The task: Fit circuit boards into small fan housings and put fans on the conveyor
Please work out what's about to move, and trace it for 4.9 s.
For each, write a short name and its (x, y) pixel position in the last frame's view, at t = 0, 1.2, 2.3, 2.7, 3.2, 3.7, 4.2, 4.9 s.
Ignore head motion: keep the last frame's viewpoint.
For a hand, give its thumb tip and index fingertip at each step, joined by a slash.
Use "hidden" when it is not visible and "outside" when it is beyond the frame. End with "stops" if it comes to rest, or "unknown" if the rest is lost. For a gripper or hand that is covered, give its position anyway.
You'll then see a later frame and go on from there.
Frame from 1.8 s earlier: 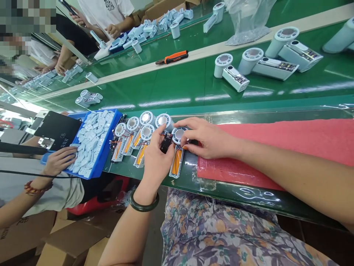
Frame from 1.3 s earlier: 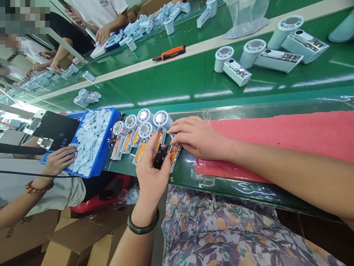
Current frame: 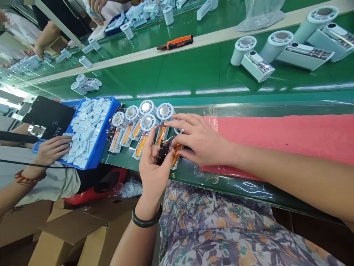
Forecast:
small black circuit board: (163, 152) (160, 151) (160, 154) (162, 152) (167, 148) (168, 149) (171, 149) (172, 149)
left hand: (175, 150)/(152, 129) (167, 150)/(156, 135) (165, 156)/(158, 146) (167, 153)/(161, 143) (171, 151)/(167, 143) (171, 150)/(167, 144) (173, 153)/(170, 143) (174, 152)/(169, 142)
right hand: (176, 150)/(174, 149) (175, 145)/(174, 148) (175, 145)/(174, 149) (178, 147)/(176, 152) (176, 142)/(175, 148) (176, 141)/(173, 146) stops

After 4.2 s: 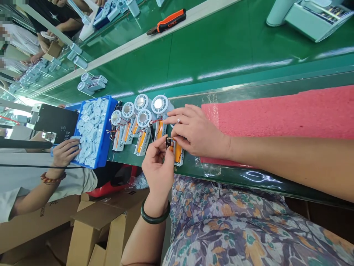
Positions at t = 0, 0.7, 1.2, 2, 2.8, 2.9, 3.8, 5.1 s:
small black circuit board: (169, 144) (170, 143) (172, 143) (171, 144) (169, 152) (169, 156) (172, 146) (179, 153)
light blue fan housing with orange battery: (178, 148) (180, 147) (181, 147) (182, 147) (182, 138) (182, 138) (183, 142) (186, 144)
left hand: (171, 147)/(167, 137) (173, 146)/(167, 137) (174, 147)/(170, 137) (173, 146)/(171, 137) (172, 148)/(170, 139) (174, 152)/(173, 142) (174, 146)/(171, 137) (176, 143)/(177, 141)
right hand: (174, 134)/(171, 141) (174, 133)/(171, 138) (175, 133)/(171, 137) (178, 136)/(176, 141) (181, 122)/(178, 125) (186, 112)/(182, 116) (178, 140)/(176, 144) (181, 136)/(182, 141)

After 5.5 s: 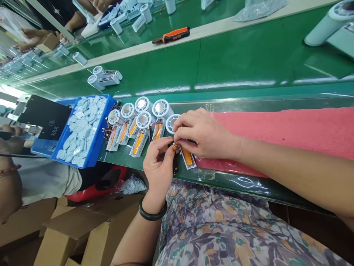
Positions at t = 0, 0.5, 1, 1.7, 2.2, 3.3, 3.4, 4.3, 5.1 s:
small black circuit board: (175, 154) (173, 144) (174, 144) (174, 144) (174, 143) (176, 149) stops
right hand: (177, 139)/(177, 142) (180, 135)/(180, 139) (180, 134)/(180, 138) (178, 133)/(178, 137) (178, 134)/(177, 135) (180, 136)/(179, 140) stops

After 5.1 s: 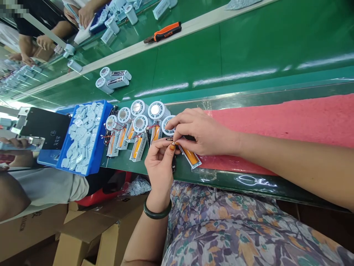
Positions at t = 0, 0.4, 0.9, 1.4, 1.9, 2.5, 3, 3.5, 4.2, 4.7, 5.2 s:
small black circuit board: (173, 151) (172, 145) (172, 144) (172, 144) (174, 146) (173, 145) stops
right hand: (177, 140)/(177, 145) (180, 134)/(178, 139) (177, 135)/(177, 139) (176, 134)/(175, 140) (180, 138)/(180, 144) (174, 136)/(174, 140) (178, 134)/(178, 137) (176, 134)/(177, 136) (177, 136)/(175, 138) (177, 135)/(174, 140) (179, 136)/(174, 140)

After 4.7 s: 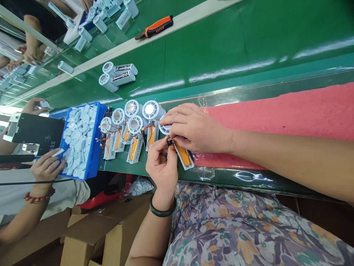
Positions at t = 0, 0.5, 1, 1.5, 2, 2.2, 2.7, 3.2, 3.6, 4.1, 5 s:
small black circuit board: (170, 143) (169, 143) (162, 144) (175, 160) (164, 165) (158, 160) (157, 154) (160, 154) (162, 155) (160, 162) (156, 159)
light blue fan housing with orange battery: (180, 149) (179, 147) (176, 148) (175, 142) (175, 144) (173, 145) (171, 147) (171, 147) (172, 147) (172, 151) (169, 151)
left hand: (171, 146)/(168, 139) (170, 144)/(164, 135) (165, 148)/(157, 134) (180, 165)/(188, 163) (169, 160)/(166, 149) (162, 156)/(159, 143) (159, 153)/(157, 140) (159, 158)/(155, 146) (162, 158)/(159, 146) (162, 162)/(161, 148) (160, 156)/(157, 145)
right hand: (173, 135)/(170, 140) (175, 136)/(170, 140) (173, 137)/(168, 143) (180, 118)/(171, 123) (178, 126)/(170, 131) (183, 132)/(178, 137) (184, 135)/(178, 139) (181, 141)/(174, 146) (172, 140)/(168, 143) (163, 141)/(168, 143) (169, 142)/(170, 146)

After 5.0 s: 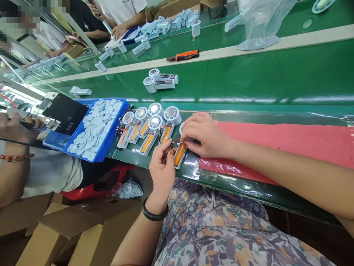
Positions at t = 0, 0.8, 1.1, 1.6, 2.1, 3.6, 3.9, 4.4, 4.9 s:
small black circuit board: (168, 153) (174, 146) (175, 146) (175, 145) (175, 145) (178, 144) stops
left hand: (172, 151)/(172, 141) (177, 149)/(177, 147) (176, 148)/(177, 147) (175, 148)/(177, 149) (177, 148)/(177, 147) (178, 147)/(177, 140) stops

